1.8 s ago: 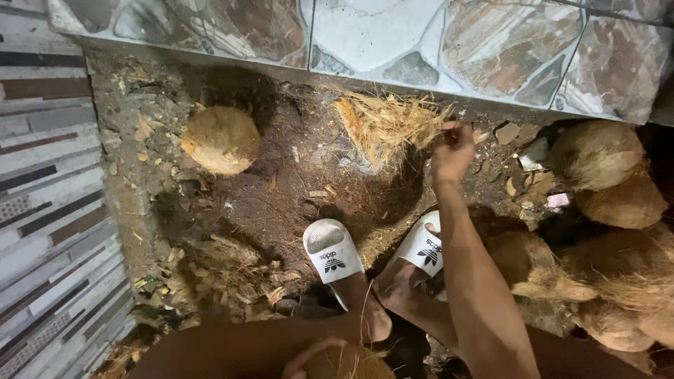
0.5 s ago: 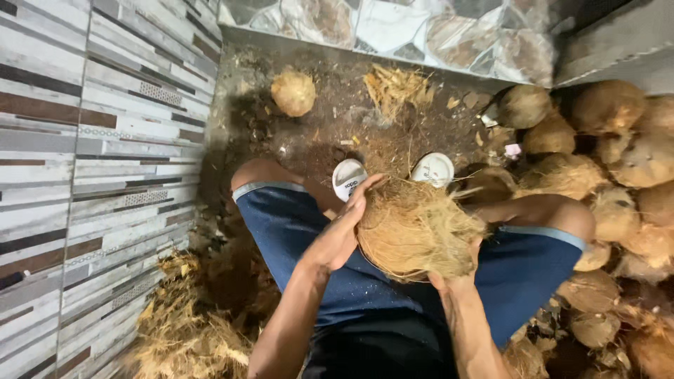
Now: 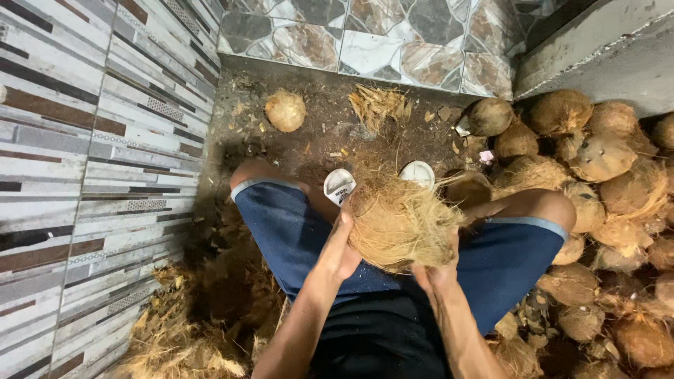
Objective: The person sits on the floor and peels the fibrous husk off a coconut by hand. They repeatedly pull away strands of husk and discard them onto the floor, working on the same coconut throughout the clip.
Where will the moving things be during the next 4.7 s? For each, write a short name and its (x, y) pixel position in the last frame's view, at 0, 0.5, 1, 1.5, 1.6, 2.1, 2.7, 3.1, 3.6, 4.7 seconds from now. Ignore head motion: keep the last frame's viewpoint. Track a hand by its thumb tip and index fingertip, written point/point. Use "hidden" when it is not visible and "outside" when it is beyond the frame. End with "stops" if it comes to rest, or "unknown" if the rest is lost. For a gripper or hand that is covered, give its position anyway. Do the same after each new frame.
partly husked brown coconut: (400, 223) (383, 238) (389, 248) (397, 259) (397, 256) (394, 255) (395, 250) (396, 248) (397, 243) (398, 243)
strip of coconut husk fibers: hidden hidden hidden hidden hidden hidden hidden hidden (428, 187) (413, 179)
left hand: (347, 208)/(362, 190) (348, 206)/(367, 209) (369, 208)/(381, 215) (381, 215)/(397, 220) (384, 213)/(401, 218) (360, 271)/(368, 210) (372, 213)/(385, 204) (377, 209)/(387, 211) (381, 202)/(386, 212) (382, 227)/(391, 212)
right hand: (433, 231)/(422, 211) (449, 261)/(422, 218) (427, 254)/(411, 218) (427, 261)/(406, 235) (422, 263)/(407, 245) (428, 225)/(418, 240) (433, 233)/(413, 206) (408, 217)/(400, 209) (419, 185)/(417, 189) (416, 160)/(406, 181)

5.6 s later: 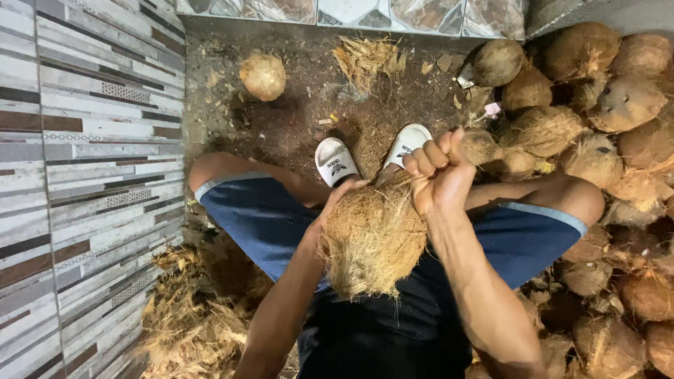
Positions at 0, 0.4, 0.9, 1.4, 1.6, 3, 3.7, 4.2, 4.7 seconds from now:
partly husked brown coconut: (374, 236) (374, 235) (373, 237) (361, 233) (346, 225) (342, 197) (341, 184) (340, 174) (349, 191)
strip of coconut husk fibers: (437, 160) (406, 159) (405, 147) (479, 127) (494, 125) (397, 118) (376, 47) hidden hidden
left hand: (362, 205)/(379, 201) (360, 197)/(381, 192) (354, 196)/(380, 189) (339, 201)/(370, 192) (321, 194)/(356, 185) (307, 180)/(318, 177) unknown
right hand: (461, 135)/(447, 161) (426, 127)/(406, 148) (421, 122)/(415, 149) (513, 123)/(480, 136) (525, 122)/(492, 142) (400, 110)/(403, 122) (378, 49)/(377, 47) (373, 76)/(370, 38) (386, 110)/(365, 101)

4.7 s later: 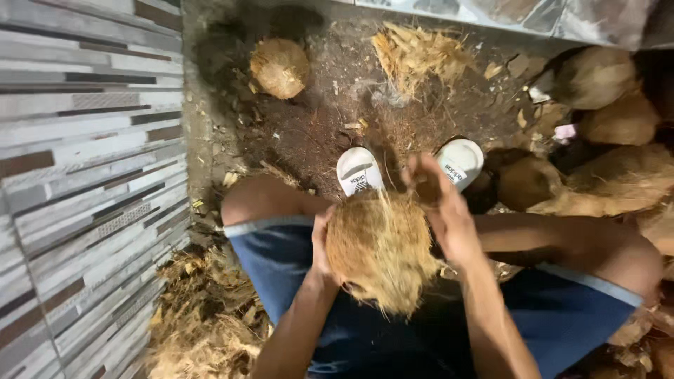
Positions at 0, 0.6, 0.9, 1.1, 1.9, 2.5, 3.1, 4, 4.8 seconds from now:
partly husked brown coconut: (379, 247) (432, 308) (418, 322) (412, 342) (412, 282) (410, 294) (411, 311) (413, 299) (409, 301)
left hand: (328, 213)/(354, 208) (371, 259)/(412, 248) (378, 269)/(405, 260) (354, 330)/(395, 262) (377, 259)/(394, 245) (379, 269)/(400, 258) (389, 278)/(412, 279) (400, 276)/(413, 266) (388, 277)/(398, 255)
right hand: (454, 202)/(420, 161) outside/(501, 284) outside/(475, 308) outside/(470, 357) (487, 346)/(471, 344) (487, 356)/(464, 349) outside/(465, 357) (488, 341)/(475, 344) outside

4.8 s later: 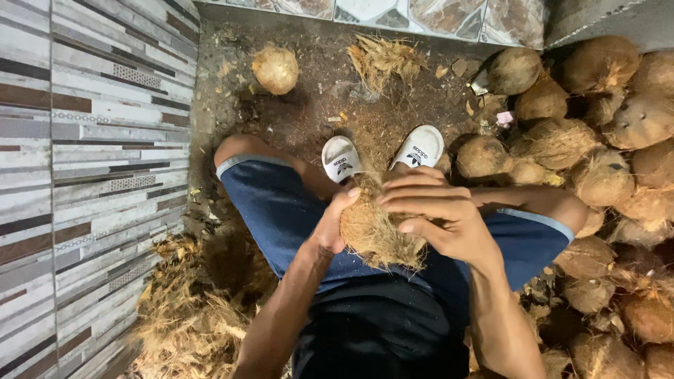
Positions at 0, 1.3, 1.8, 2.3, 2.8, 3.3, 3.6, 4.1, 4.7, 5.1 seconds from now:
partly husked brown coconut: (381, 223) (383, 234) (384, 238) (384, 233) (386, 232) (388, 219) (395, 229) (394, 231) (400, 234) (406, 233)
left hand: (362, 196)/(371, 191) (359, 202)/(375, 208) (344, 266)/(370, 202) (376, 192)/(383, 209) (378, 190)/(385, 205) (403, 169)/(397, 177) (404, 228)/(406, 191) (407, 226)/(405, 195) (413, 230)/(421, 198) (428, 221)/(423, 196)
right hand: (399, 233)/(384, 214) (425, 254)/(382, 233) (408, 244)/(389, 237) (419, 198)/(412, 222) (436, 258)/(392, 209) (428, 217)/(409, 225) (422, 219)/(408, 228) (413, 229)/(404, 225) (420, 230)/(409, 244) (422, 235)/(411, 251)

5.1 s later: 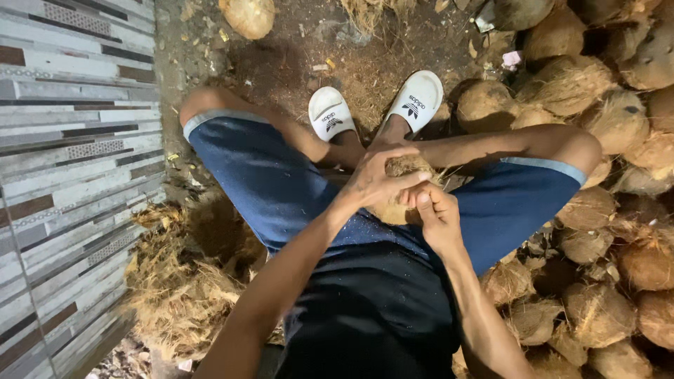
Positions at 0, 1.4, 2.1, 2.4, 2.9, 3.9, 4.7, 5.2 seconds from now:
left hand: (427, 178)/(421, 150) (429, 179)/(418, 154) (441, 179)/(438, 167) (438, 174)/(426, 162) (440, 177)/(419, 166) (428, 162)/(416, 149) (437, 158)/(419, 141) (431, 173)/(413, 154)
right hand: (420, 193)/(408, 212) (429, 189)/(411, 211) (427, 198)/(407, 194) (441, 180)/(416, 198) (428, 198)/(415, 218) (454, 179)/(430, 184) (442, 169)/(425, 196) (435, 168)/(417, 194)

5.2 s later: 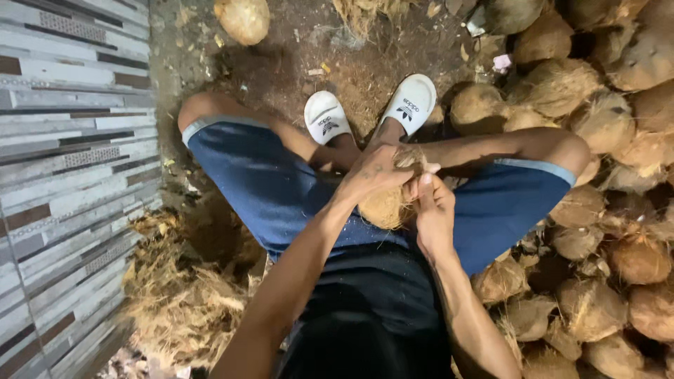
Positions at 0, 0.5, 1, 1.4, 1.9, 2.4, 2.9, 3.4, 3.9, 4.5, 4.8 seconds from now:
left hand: (424, 180)/(406, 162) (430, 182)/(408, 161) (430, 180)/(405, 159) (429, 175)/(405, 165) (423, 183)/(399, 163) (403, 171)/(390, 168) (420, 170)/(405, 169) (428, 179)/(396, 157) (429, 178)/(392, 156) (419, 177)/(395, 165) (407, 169)/(387, 170)
right hand: (427, 175)/(411, 201) (416, 202)/(405, 223) (406, 218)/(402, 234) (413, 197)/(395, 201) (397, 221)/(396, 239) (393, 215)/(418, 184) (401, 196)/(417, 213) (396, 194)/(406, 228) (384, 217)/(418, 196) (393, 219)/(401, 206) (386, 214)/(397, 185)

